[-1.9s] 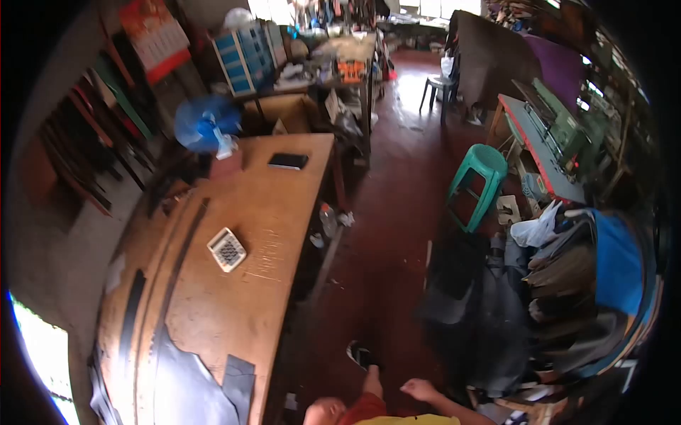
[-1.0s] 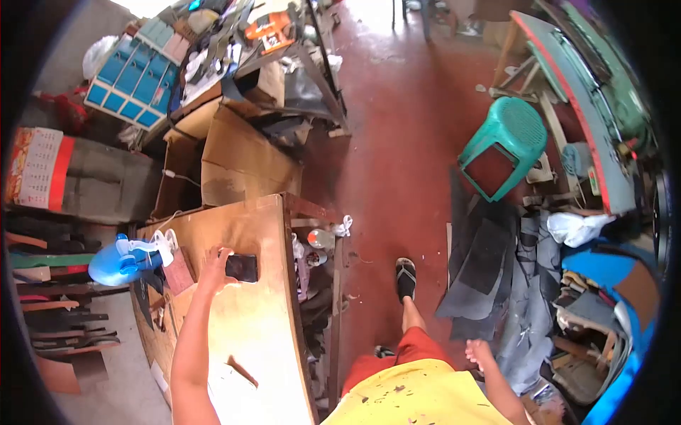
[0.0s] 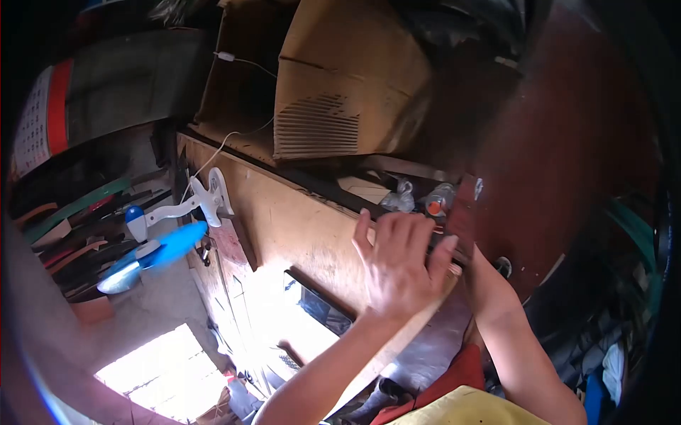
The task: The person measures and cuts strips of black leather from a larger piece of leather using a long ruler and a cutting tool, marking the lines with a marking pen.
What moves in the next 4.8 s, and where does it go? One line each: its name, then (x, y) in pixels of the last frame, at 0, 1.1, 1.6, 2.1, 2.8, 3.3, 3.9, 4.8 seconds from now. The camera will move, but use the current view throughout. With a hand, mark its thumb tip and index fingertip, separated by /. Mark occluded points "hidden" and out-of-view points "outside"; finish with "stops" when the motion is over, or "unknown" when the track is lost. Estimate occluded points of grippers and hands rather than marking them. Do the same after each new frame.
clear plastic bottle: (442, 199) (480, 317) (389, 415) outside outside outside outside outside
orange bottle cap: (434, 207) hidden hidden hidden outside outside outside (287, 424)
left hand: (444, 237)/(431, 225) (450, 261)/(443, 243) (378, 416)/(375, 413) outside outside outside outside outside
right hand: (437, 208)/(430, 215) (482, 339)/(500, 314) (431, 420)/(442, 414) outside outside outside outside outside/(284, 424)

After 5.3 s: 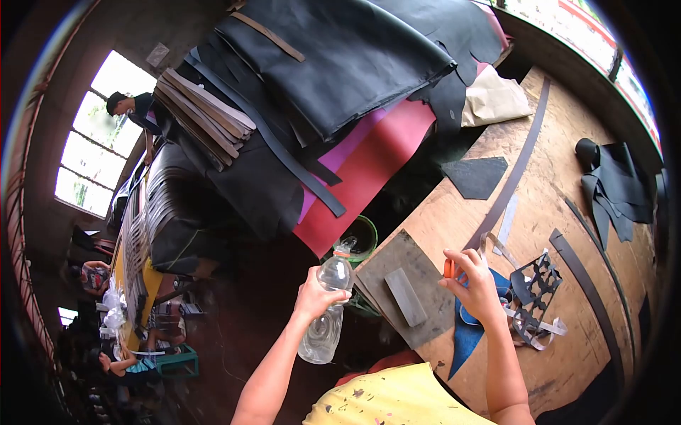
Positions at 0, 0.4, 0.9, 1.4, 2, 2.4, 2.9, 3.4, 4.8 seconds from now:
clear plastic bottle: (327, 309) (325, 306) (324, 299) (315, 390) outside outside outside hidden hidden
orange bottle cap: (449, 269) (448, 272) (415, 280) (317, 386) outside outside hidden hidden hidden
left hand: (348, 295)/(326, 271) (346, 293)/(323, 270) (347, 292)/(313, 264) (332, 398)/(307, 360) outside outside unknown
right hand: (443, 284)/(447, 254) (442, 288)/(447, 258) (408, 295)/(407, 268) (329, 388)/(306, 380) outside outside unknown

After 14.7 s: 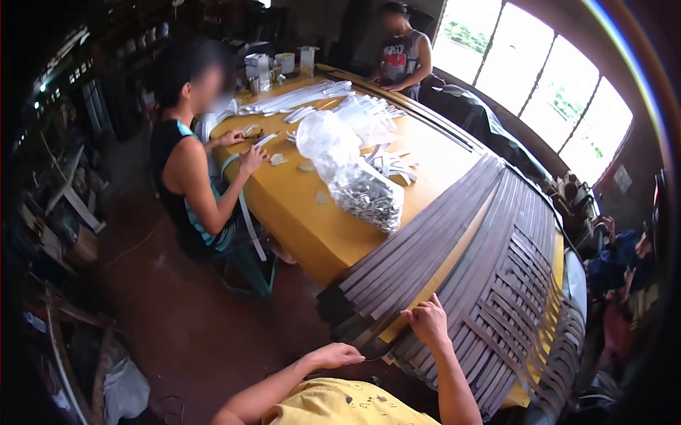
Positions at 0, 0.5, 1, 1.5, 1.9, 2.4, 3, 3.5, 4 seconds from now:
left hand: (364, 360)/(358, 362) (311, 337)/(307, 338) (315, 339)/(310, 334) (219, 374)/(218, 377) (257, 383)/(253, 380) (226, 405)/(224, 405) (152, 173)/(135, 161) (166, 162)/(154, 148) (169, 157)/(161, 145)
right hand: (404, 315)/(413, 319) (389, 343)/(399, 332) (386, 343)/(399, 332) (387, 301)/(401, 293) (347, 298)/(364, 280) (363, 286)/(386, 262) (366, 278)/(387, 266) (360, 270)/(387, 266) (364, 225)/(385, 233)

